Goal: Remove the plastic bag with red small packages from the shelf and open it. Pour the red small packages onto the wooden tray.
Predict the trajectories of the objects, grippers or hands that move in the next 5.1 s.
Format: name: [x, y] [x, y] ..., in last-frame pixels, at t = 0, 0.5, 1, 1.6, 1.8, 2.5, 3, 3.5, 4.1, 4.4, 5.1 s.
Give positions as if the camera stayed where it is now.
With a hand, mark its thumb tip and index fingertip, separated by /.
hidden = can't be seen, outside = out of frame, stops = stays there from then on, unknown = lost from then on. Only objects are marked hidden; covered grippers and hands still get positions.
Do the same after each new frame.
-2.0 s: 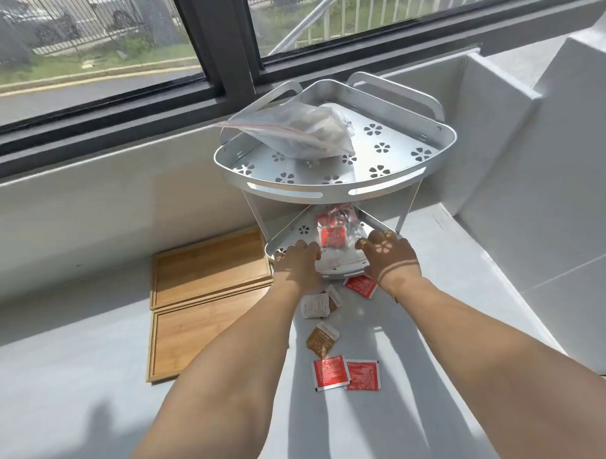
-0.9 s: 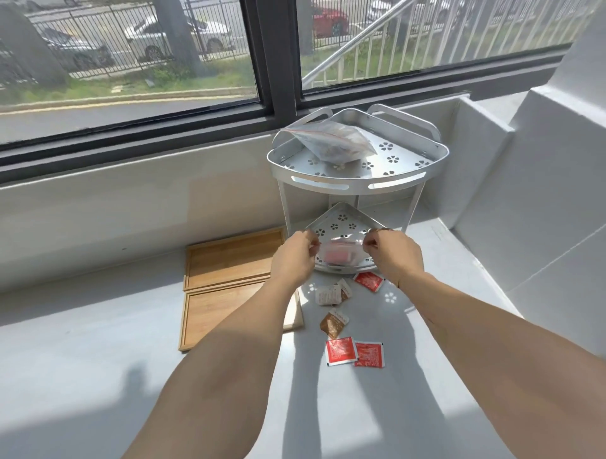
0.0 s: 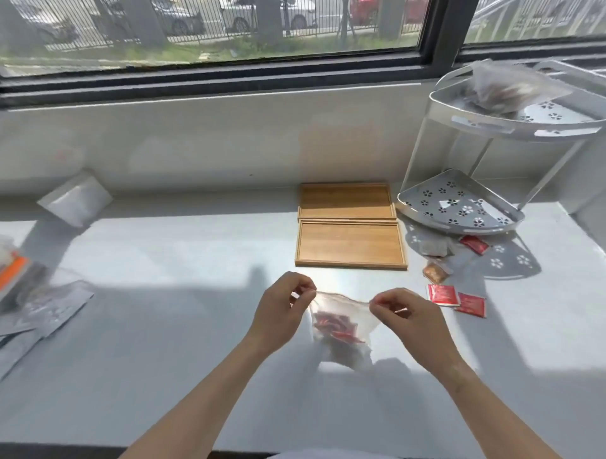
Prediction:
clear zip bag for red packets: [341, 319] [329, 330] [309, 312] [314, 333] [316, 333] [322, 327] [322, 306] [297, 266] [317, 237] [317, 232] [330, 215]
bunch of red packets: [335, 326] [332, 345] hidden hidden hidden [328, 328] [317, 326] [309, 291] [316, 269] [302, 258] [334, 235]
left hand: [310, 292]/[313, 292] [321, 305]/[315, 278] [307, 318]/[312, 327] [321, 317]/[317, 328] [319, 320]/[318, 329] [303, 313]/[293, 319] [296, 292]/[289, 298] [275, 257]/[277, 264] [298, 271]/[303, 276] [281, 248]/[280, 254] [308, 188]/[307, 190]
right hand: [376, 312]/[375, 313] [343, 329]/[343, 329] [307, 340]/[316, 327] [314, 331]/[316, 324] [324, 328]/[323, 332] [353, 316]/[362, 323] [362, 288]/[365, 290] [296, 256]/[297, 259] [325, 212]/[325, 215] [353, 213]/[354, 217] [361, 234]/[363, 237]

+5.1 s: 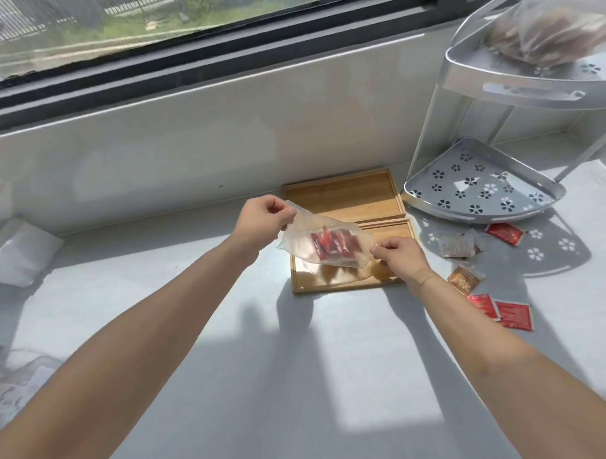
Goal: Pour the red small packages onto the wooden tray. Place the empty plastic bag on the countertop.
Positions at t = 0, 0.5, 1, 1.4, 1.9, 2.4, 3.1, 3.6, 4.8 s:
clear zip bag for red packets: [327, 239] [308, 219] [315, 217] [361, 248] [505, 321] outside outside outside outside
clear zip bag for brown packets: [554, 30] [554, 30] [554, 30] [554, 30] [554, 30] [554, 30] [554, 30] [554, 30] [550, 18]
left hand: [293, 209]/[291, 214] [290, 176]/[288, 181] [295, 179]/[292, 184] [322, 228]/[321, 230] [477, 294]/[472, 294] outside outside outside outside
right hand: [369, 248]/[371, 253] [348, 240]/[347, 246] [352, 244]/[354, 253] [424, 269]/[427, 274] outside outside outside outside outside

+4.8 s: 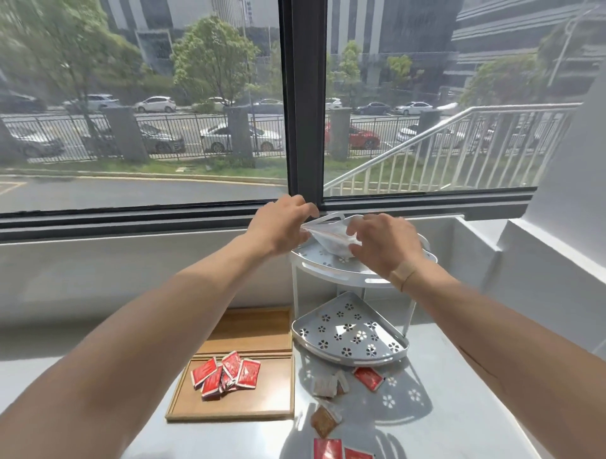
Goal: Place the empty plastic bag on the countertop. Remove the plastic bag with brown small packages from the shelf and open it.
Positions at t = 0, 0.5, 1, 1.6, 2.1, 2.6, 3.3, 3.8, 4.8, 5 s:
clear zip bag for brown packets: [331, 235] [320, 235] [234, 292] outside outside outside outside outside outside [148, 420]
bunch of brown and white packets: [339, 244] [330, 252] [235, 315] outside outside outside outside outside outside [145, 448]
left hand: [309, 230]/[314, 215] [281, 200]/[285, 204] [183, 248]/[186, 249] outside outside outside outside outside [106, 424]/[101, 438] [102, 408]/[109, 420]
right hand: [354, 239]/[352, 233] [348, 210]/[344, 214] [246, 262]/[245, 262] outside outside outside outside outside [107, 438]/[115, 434] [121, 401]/[123, 403]

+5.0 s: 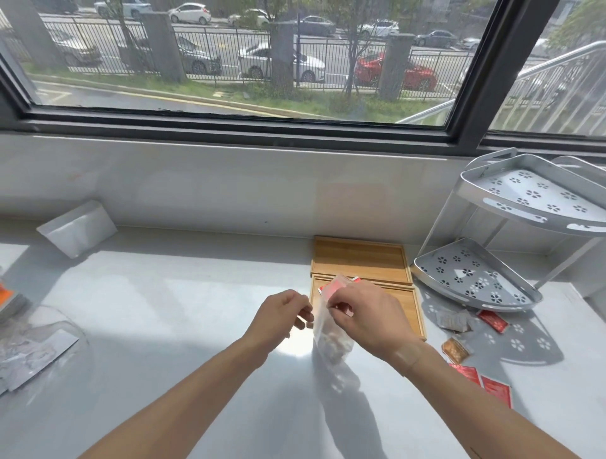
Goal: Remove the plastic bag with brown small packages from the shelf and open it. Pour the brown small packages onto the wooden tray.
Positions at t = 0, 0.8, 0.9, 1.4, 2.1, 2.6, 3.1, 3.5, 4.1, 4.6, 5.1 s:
clear zip bag for brown packets: [332, 322] [347, 271] [347, 263] [347, 247] [343, 225] [349, 223] [396, 283] [484, 373] outside outside outside
bunch of brown and white packets: [334, 344] [340, 290] [332, 278] [329, 252] [348, 255] [355, 258] stops
left hand: [305, 305]/[311, 316] [317, 286]/[321, 290] [312, 272]/[314, 275] [323, 224]/[324, 225] [349, 183]/[348, 186] [352, 180]/[350, 184] [376, 248]/[378, 247] [457, 332]/[462, 324] [578, 425]/[594, 432] [581, 444]/[600, 453] [576, 438]/[578, 430]
right hand: [333, 301]/[329, 304] [370, 229]/[364, 227] [374, 224]/[371, 223] [381, 249]/[382, 251] [360, 249]/[360, 249] [371, 249]/[367, 251] [437, 298]/[439, 301] [559, 428]/[560, 423] outside outside outside

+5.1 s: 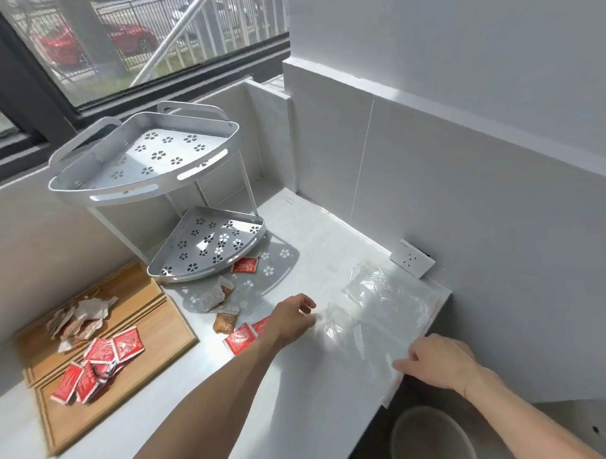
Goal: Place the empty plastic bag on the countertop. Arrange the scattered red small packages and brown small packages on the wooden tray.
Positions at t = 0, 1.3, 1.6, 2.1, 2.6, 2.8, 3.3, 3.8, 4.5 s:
red packet with white edges: [241, 340] [243, 338] [241, 342] [238, 345] [238, 346] [237, 346] [229, 366] [146, 427] [84, 408]
red packet with white edges: [260, 326] [265, 330] [268, 327] [254, 277] [248, 279] [252, 288] [256, 330] [198, 364] [135, 367]
red packet with white edges: [245, 265] [245, 265] [245, 265] [245, 265] [244, 266] [246, 271] [246, 322] [180, 366] [119, 373]
left hand: [314, 318]/[314, 309] [240, 346]/[227, 338] [239, 347]/[229, 335] [228, 354]/[226, 347] [228, 354]/[226, 349] [228, 354]/[225, 348] [218, 373]/[214, 367] [127, 437]/[133, 426] [59, 414]/[70, 401]
right hand: [392, 357]/[419, 371] [260, 331]/[255, 317] [266, 323]/[262, 314] [251, 278]/[253, 276] [243, 272]/[250, 261] [250, 282]/[252, 263] [253, 326]/[250, 325] [193, 365]/[185, 356] [127, 363]/[127, 354]

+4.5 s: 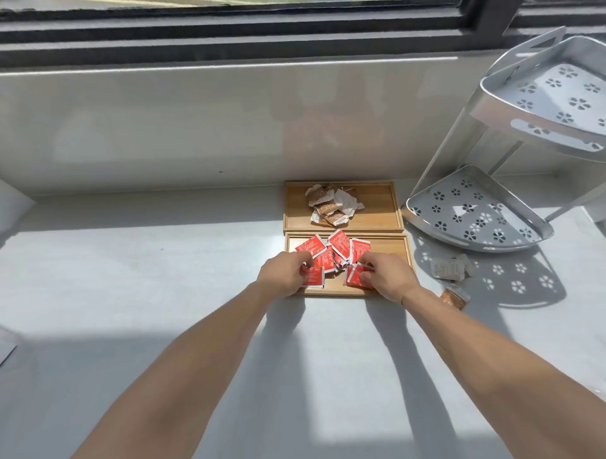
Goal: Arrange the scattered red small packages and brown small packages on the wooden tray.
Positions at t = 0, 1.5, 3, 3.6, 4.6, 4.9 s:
brown tea packet: [454, 298] [454, 298] [507, 299] [458, 306] [375, 222] [367, 217]
white and brown tea packets: [453, 268] [453, 268] [476, 289] [417, 301] [297, 219] [303, 215]
left hand: [304, 270]/[310, 264] [444, 282]/[434, 258] [473, 284]/[465, 279] [408, 311]/[406, 298] [288, 225]/[295, 216] [296, 215]/[300, 207]
right hand: [362, 271]/[360, 263] [485, 302]/[473, 280] [517, 303]/[510, 300] [456, 306]/[455, 301] [376, 222]/[376, 217] [373, 214]/[369, 210]

